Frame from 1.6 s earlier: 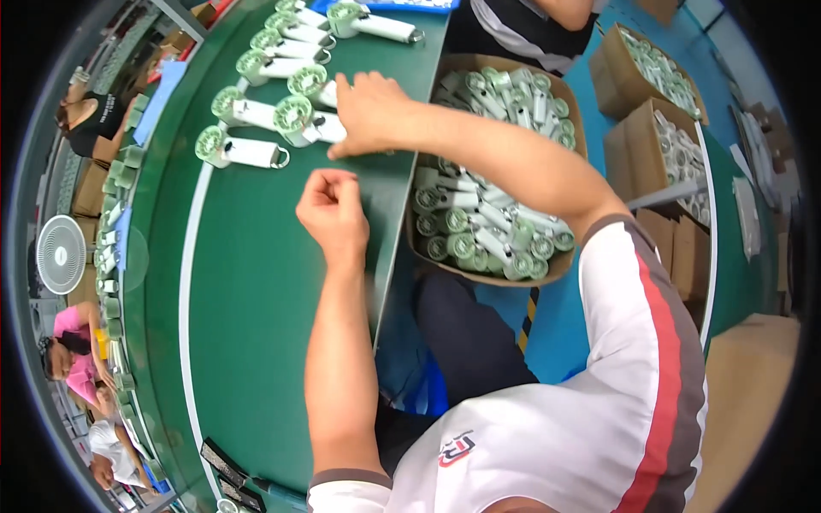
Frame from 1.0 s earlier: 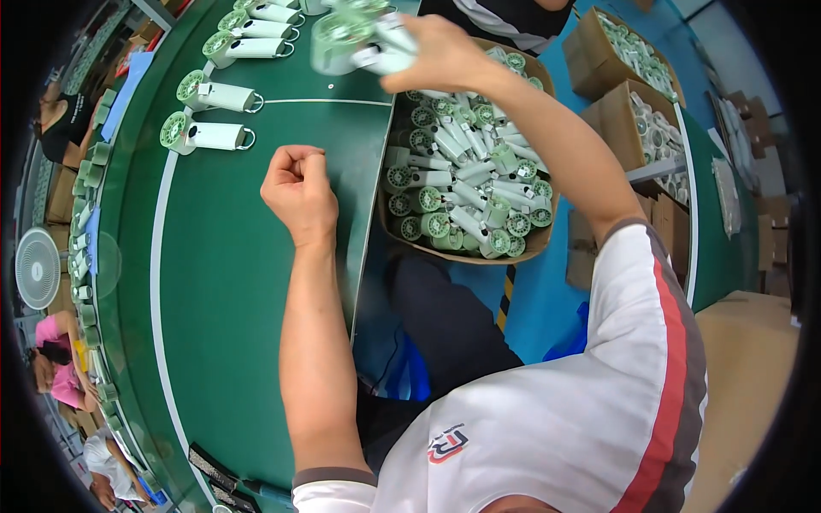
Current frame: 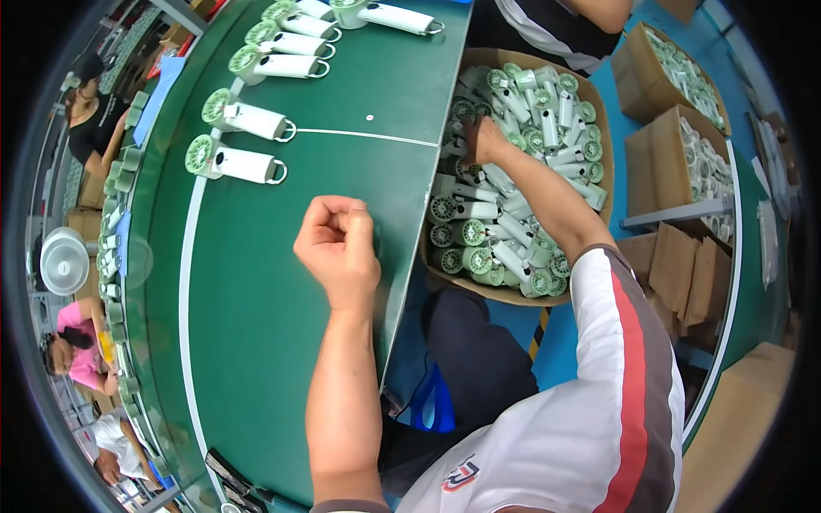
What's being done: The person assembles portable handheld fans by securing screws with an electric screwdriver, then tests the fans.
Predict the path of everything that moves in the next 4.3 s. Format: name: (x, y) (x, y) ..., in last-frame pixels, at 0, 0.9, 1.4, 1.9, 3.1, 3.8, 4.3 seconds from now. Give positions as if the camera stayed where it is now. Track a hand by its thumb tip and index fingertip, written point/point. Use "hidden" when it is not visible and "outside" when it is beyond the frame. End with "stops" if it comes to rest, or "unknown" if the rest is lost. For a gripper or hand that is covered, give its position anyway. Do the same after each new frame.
second bunch of green-white handheld fans: (239, 140) (239, 140) (233, 132) (235, 130) (484, 102) (475, 106) hidden
left hand: (365, 204)/(364, 209) (387, 193)/(384, 201) (370, 191)/(370, 202) (347, 196)/(351, 207) (353, 209)/(358, 221) (365, 218)/(367, 221) (380, 201)/(377, 210)
right hand: (472, 158)/(474, 125) (259, 137)/(279, 72) (258, 167)/(268, 106) (267, 164)/(270, 108) (491, 129)/(501, 89) (479, 120)/(487, 91) (496, 66)/(502, 62)

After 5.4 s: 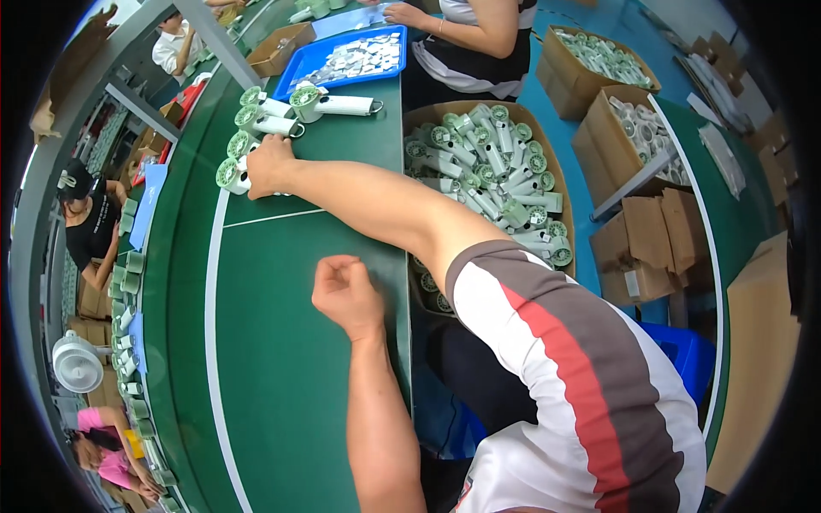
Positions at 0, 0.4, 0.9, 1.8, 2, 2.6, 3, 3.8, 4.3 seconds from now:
third bunch of green-white handheld fans: (240, 163) (316, 111) (465, 117) (427, 123) (425, 121) hidden hidden hidden hidden
fourth bunch of green-white handheld fans: (263, 113) (263, 113) (263, 113) (263, 113) (263, 113) (263, 113) (263, 113) (263, 113) (270, 147)
single green-white handheld fan: (330, 104) (330, 104) (330, 104) (330, 104) (330, 104) (329, 104) (256, 99) (248, 116) (259, 158)
left hand: (353, 262)/(354, 262) (340, 264)/(346, 269) (359, 269)/(360, 277) (365, 280)/(366, 284) (369, 277)/(370, 280) (376, 258)/(376, 267) (381, 251)/(378, 262) (388, 251)/(382, 261) (367, 251)/(368, 262)
right hand: (256, 196)/(265, 167) (355, 165)/(365, 124) (467, 135)/(482, 131) (435, 129)/(440, 120) (437, 119)/(444, 115) (340, 117)/(356, 104) (263, 116)/(285, 100) (274, 141)/(279, 114) (293, 177)/(293, 151)

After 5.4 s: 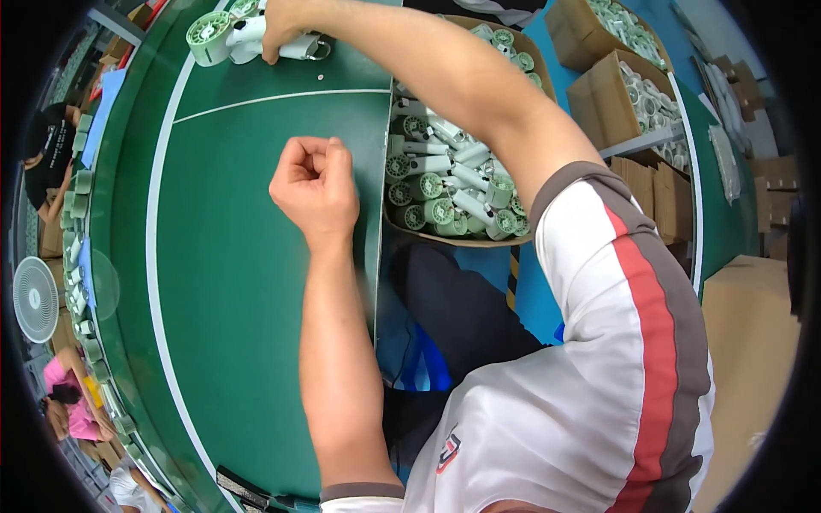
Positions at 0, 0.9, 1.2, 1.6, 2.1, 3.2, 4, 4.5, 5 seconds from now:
fourth bunch of green-white handheld fans: (254, 33) (530, 29) (516, 147) (447, 204) (442, 214) (452, 207) hidden hidden hidden
single green-white handheld fan: (231, 36) (550, 25) (538, 152) (457, 211) (454, 222) (474, 223) hidden hidden hidden
teal electric screwdriver: (298, 503) (298, 503) (298, 503) (298, 503) (298, 503) (298, 503) (298, 503) (298, 503) (316, 468)
left hand: (336, 137)/(335, 153) (332, 134)/(332, 149) (326, 135)/(327, 149) (329, 138)/(329, 154) (330, 138)/(330, 156) (332, 137)/(330, 155) (361, 145)/(357, 158) (318, 499)/(315, 503) (325, 461)/(315, 464)
right hand: (275, 57)/(284, 31) (524, 56)/(509, 19) (544, 197)/(530, 156) (479, 216)/(464, 196) (469, 213)/(449, 198) (479, 190)/(465, 180) (460, 235)/(448, 220) (407, 384)/(381, 370) (418, 400)/(400, 394)

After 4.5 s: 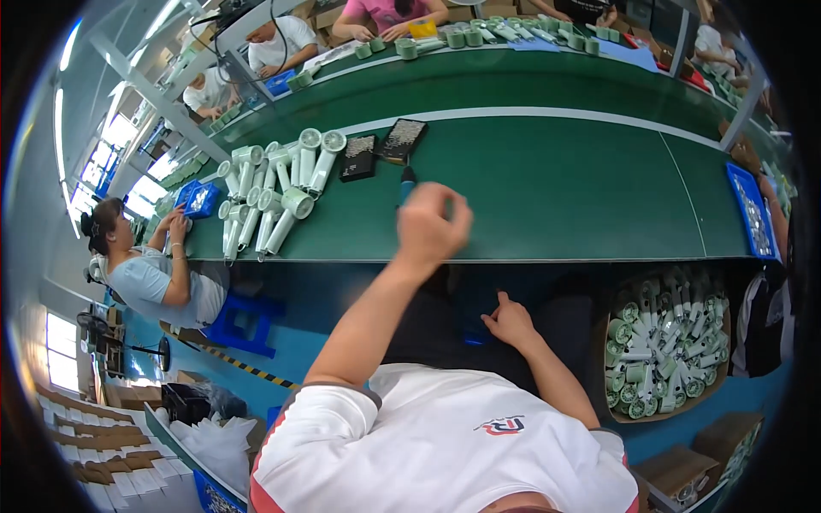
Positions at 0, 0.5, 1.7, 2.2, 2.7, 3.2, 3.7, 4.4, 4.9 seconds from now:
teal electric screwdriver: (407, 186) (445, 218) (514, 221) (514, 221) (514, 218) (515, 216) (515, 214) (565, 205) (567, 205)
black screw tray with yellowish edge: (402, 140) (402, 140) (412, 135) (603, 144) (623, 144) (598, 150) stops
left hand: (464, 205)/(455, 201) (455, 227)/(439, 220) (422, 150)/(393, 135) (608, 163)/(586, 127) (629, 166)/(606, 136) (617, 157)/(577, 131) (527, 218)/(501, 198) (580, 193)/(561, 202) (576, 205)/(552, 204)
right hand: (487, 317)/(499, 294) (488, 323)/(492, 307) (498, 229)/(522, 206) (504, 253)/(520, 241) (470, 322)/(494, 306) (491, 299)/(492, 307) (551, 272)/(552, 275) (627, 299)/(631, 298) (582, 327)/(592, 319)

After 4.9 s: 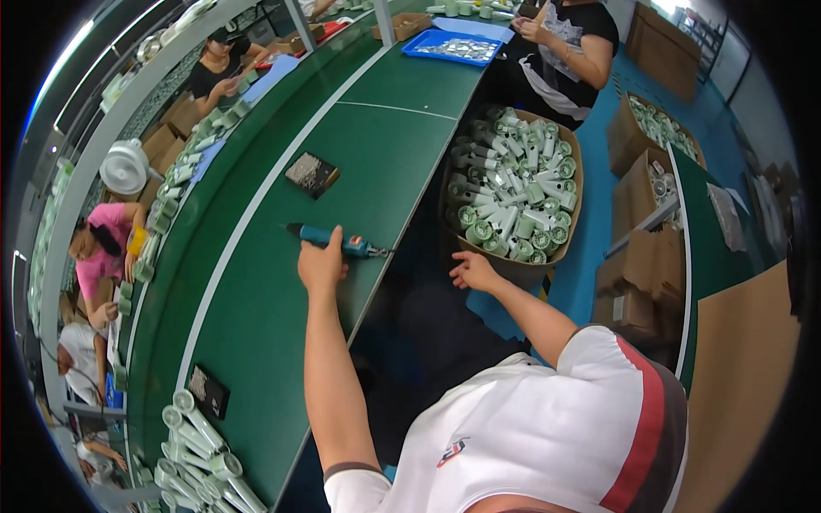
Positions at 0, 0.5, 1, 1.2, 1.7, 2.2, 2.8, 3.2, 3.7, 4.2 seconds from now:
black perforated screw tray: (208, 391) (208, 391) (208, 391) (211, 392) (246, 334) (243, 314) (242, 327) (244, 328) (245, 335) (234, 339)
left hand: (339, 229)/(328, 250) (354, 242)/(323, 247) (227, 390)/(208, 411) (230, 385)/(209, 411) (271, 346)/(229, 355) (209, 352)/(203, 344) (210, 342)/(209, 333) (211, 341)/(211, 334) (211, 344)/(210, 335) (205, 350)/(205, 341)
right hand: (455, 267)/(453, 253) (478, 172)/(473, 169) (317, 283)/(309, 276) (265, 352)/(257, 346) (237, 324)/(251, 309) (259, 333)/(240, 287) (260, 339)/(229, 298) (261, 339)/(230, 302) (263, 343)/(229, 307) (257, 353)/(225, 311)

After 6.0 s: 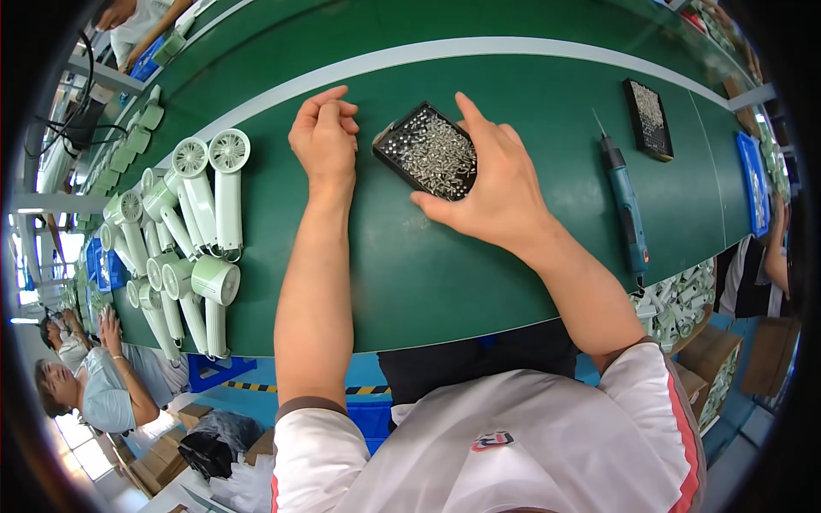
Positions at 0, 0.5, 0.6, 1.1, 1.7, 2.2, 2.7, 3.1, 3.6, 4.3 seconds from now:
black perforated screw tray: (428, 153) (425, 148) (426, 146) (421, 155) (419, 157) (420, 149) (419, 159) (423, 162) (416, 171) (420, 163)

